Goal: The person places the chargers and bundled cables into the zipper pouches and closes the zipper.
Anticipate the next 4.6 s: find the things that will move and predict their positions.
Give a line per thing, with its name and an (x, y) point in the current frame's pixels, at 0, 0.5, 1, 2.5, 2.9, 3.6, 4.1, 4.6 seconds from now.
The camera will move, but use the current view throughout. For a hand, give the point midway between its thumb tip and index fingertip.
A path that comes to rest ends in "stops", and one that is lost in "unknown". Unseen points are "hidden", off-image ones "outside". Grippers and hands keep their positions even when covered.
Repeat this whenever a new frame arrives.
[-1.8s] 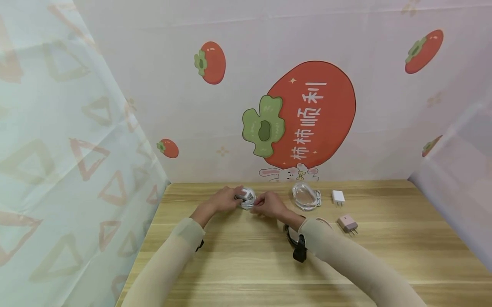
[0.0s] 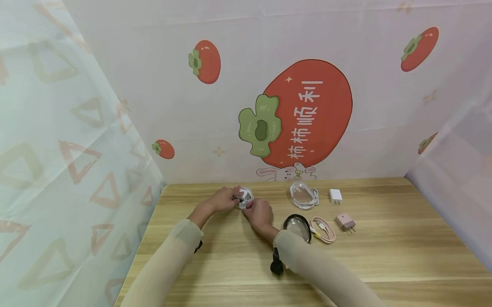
left hand: (241, 197) (243, 197) (243, 198) (244, 197) (249, 204) stops
right hand: (245, 212) (246, 211) (251, 211) (258, 206) (255, 209) (259, 205) stops

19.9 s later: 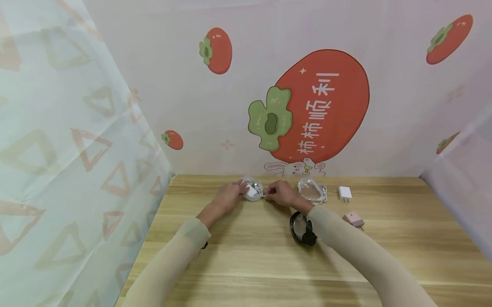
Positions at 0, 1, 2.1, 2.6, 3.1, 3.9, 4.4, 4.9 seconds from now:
left hand: (247, 193) (253, 195) (251, 197) (251, 197) (252, 195) (262, 190) (285, 199) (305, 221)
right hand: (266, 198) (263, 201) (263, 193) (264, 193) (267, 191) (278, 189) (291, 192) (306, 198)

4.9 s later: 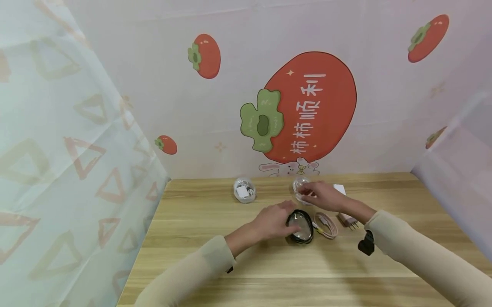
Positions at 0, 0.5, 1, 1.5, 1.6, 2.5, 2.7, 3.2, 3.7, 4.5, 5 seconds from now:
clear black-rimmed zipper pouch: (300, 226) (303, 226) (301, 226) (292, 219) (291, 218) (284, 209) stops
coiled pink cable: (325, 225) (325, 225) (324, 224) (322, 226) (322, 225) (321, 224) (321, 224) (319, 223) (317, 222) (311, 213) (301, 207)
left hand: (299, 219) (310, 230) (307, 232) (297, 224) (295, 223) (293, 213) (293, 212) (292, 209) (291, 206) (290, 203) (288, 203)
right hand: (300, 197) (312, 207) (318, 223) (321, 229) (321, 229) (321, 227) (321, 227) (319, 227) (317, 226) (310, 214) (300, 208)

